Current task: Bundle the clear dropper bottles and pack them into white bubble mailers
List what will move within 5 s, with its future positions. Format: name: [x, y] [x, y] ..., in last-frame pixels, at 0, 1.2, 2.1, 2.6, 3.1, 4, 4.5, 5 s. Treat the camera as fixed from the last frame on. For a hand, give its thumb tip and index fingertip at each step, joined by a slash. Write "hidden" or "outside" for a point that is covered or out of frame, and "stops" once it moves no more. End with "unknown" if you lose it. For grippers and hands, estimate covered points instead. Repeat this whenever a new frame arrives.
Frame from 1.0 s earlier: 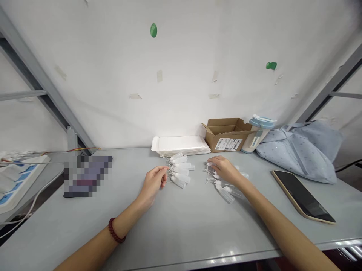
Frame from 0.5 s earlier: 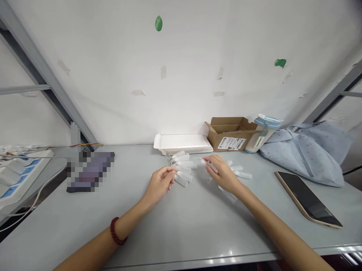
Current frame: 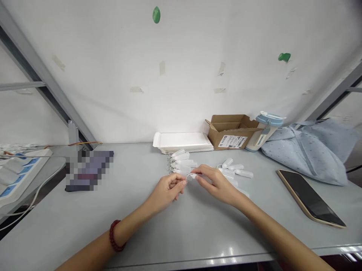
clear dropper bottle: [196, 177] [195, 184] [195, 184] [195, 184] [194, 186] [194, 185] [194, 188] [183, 188]
left hand: [187, 181]/[187, 184] [185, 178]/[182, 188] [185, 178]/[181, 187] [184, 178]/[181, 187] [185, 179]/[181, 189] [187, 180]/[183, 191] [185, 185]/[181, 192] [174, 183]/[173, 186]
right hand: [198, 176]/[191, 176] [195, 182]/[190, 184] [195, 183]/[191, 186] [194, 183]/[189, 184] [192, 186]/[188, 172] [193, 185]/[189, 175] [196, 181]/[192, 173] [221, 157]/[219, 159]

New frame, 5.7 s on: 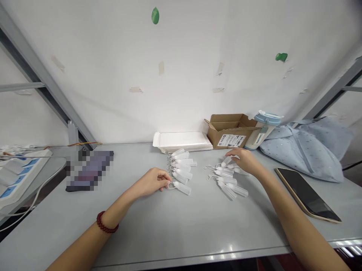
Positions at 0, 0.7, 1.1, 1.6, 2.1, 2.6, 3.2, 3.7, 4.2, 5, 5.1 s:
clear dropper bottle: [226, 162] [226, 163] [225, 161] [224, 160] [223, 159] [208, 161] [196, 172] [196, 173] [196, 173] [189, 177] [189, 178]
left hand: [171, 183]/[172, 185] [169, 181]/[167, 184] [172, 183]/[171, 187] [167, 181]/[164, 185] [171, 182]/[170, 186] [173, 177]/[173, 184] [182, 179]/[184, 183] [182, 177]/[183, 184] [182, 177]/[182, 184] [181, 177]/[180, 184] [181, 178]/[179, 186]
right hand: [233, 156]/[225, 158] [231, 161]/[222, 160] [227, 161]/[220, 159] [225, 162]/[220, 160] [224, 160]/[221, 158] [213, 162]/[211, 159] [202, 174]/[198, 170] [202, 174]/[198, 170] [202, 174]/[198, 170] [198, 180]/[190, 175] [198, 182]/[190, 176]

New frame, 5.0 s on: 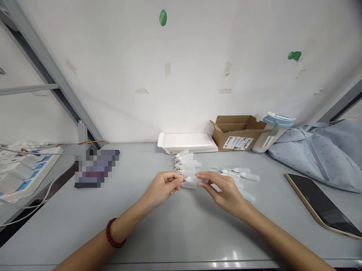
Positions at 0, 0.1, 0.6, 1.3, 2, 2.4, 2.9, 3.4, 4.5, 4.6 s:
clear dropper bottle: [233, 195] [233, 195] [233, 195] [233, 195] [233, 195] [233, 195] [233, 195] [233, 195] [219, 189] [219, 189]
left hand: [185, 179]/[184, 186] [185, 179]/[182, 188] [184, 177]/[184, 185] [183, 176]/[182, 186] [182, 176]/[178, 186] [179, 176]/[172, 184] [178, 175]/[175, 183] [177, 173]/[173, 180] [181, 175]/[177, 183] [183, 176]/[180, 183]
right hand: [202, 183]/[195, 177] [202, 184]/[194, 179] [202, 182]/[198, 177] [202, 173]/[200, 179] [195, 184]/[197, 182] [202, 179]/[202, 180] [215, 168]/[214, 170] [223, 171]/[226, 176] [222, 191]/[215, 179] [220, 190]/[215, 182]

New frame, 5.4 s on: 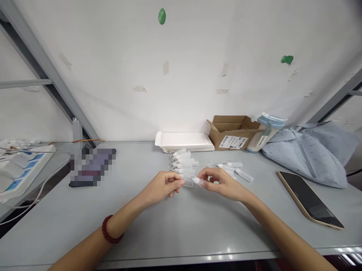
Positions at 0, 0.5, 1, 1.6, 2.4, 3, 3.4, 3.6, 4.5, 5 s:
clear dropper bottle: [200, 182] [198, 187] [198, 187] [198, 185] [196, 184] [194, 179] [189, 171] [189, 170] [187, 166] [187, 167]
left hand: [185, 182]/[184, 188] [186, 180]/[186, 189] [186, 181]/[185, 190] [187, 181]/[184, 190] [185, 178]/[180, 193] [183, 175]/[181, 182] [179, 171]/[179, 172] [178, 171]/[179, 172] [174, 168]/[176, 165] [170, 164]/[171, 163]
right hand: [200, 183]/[199, 184] [200, 190]/[197, 190] [199, 189]/[196, 191] [195, 187]/[193, 187] [193, 185]/[191, 186] [195, 183]/[192, 178] [199, 173]/[194, 167] [199, 172]/[194, 166] [199, 170]/[194, 167] [218, 165]/[215, 168]

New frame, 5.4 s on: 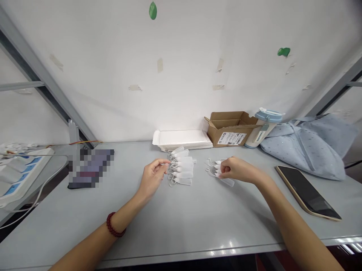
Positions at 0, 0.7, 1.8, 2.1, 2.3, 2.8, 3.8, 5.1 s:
clear dropper bottle: [226, 179] [213, 182] [205, 203] [205, 203] [205, 203] [204, 203] [195, 190] [191, 179]
left hand: [169, 164]/[170, 164] [176, 171]/[178, 171] [187, 183]/[189, 186] [189, 186]/[191, 190] [189, 186]/[191, 191] [190, 186]/[191, 191] [187, 184]/[186, 192] [183, 177]/[181, 186]
right hand: [220, 176]/[227, 178] [209, 180]/[211, 182] [198, 193]/[204, 199] [199, 194]/[202, 202] [198, 194]/[202, 202] [198, 195]/[202, 202] [191, 185]/[195, 196] [192, 178]/[190, 185]

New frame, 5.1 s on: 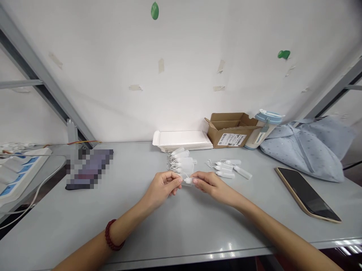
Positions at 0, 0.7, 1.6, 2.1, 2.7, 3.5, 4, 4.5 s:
clear dropper bottle: [192, 181] [192, 177] [187, 172] [186, 173] [185, 176] [186, 176] [186, 176] hidden
clear dropper bottle: [226, 175] [226, 175] [226, 175] [226, 175] [226, 175] [225, 176] [212, 186] [200, 198]
left hand: [184, 178]/[181, 187] [182, 175]/[179, 184] [176, 172]/[176, 175] [174, 172]/[174, 174] [173, 169]/[174, 171] [174, 171]/[175, 173] [179, 175]/[180, 177] [189, 188]/[189, 191]
right hand: [192, 179]/[190, 187] [194, 175]/[194, 184] [196, 175]/[193, 169] [196, 175]/[194, 173] [196, 176]/[195, 175] [223, 177]/[224, 176] [207, 183]/[207, 183] [195, 197]/[196, 194]

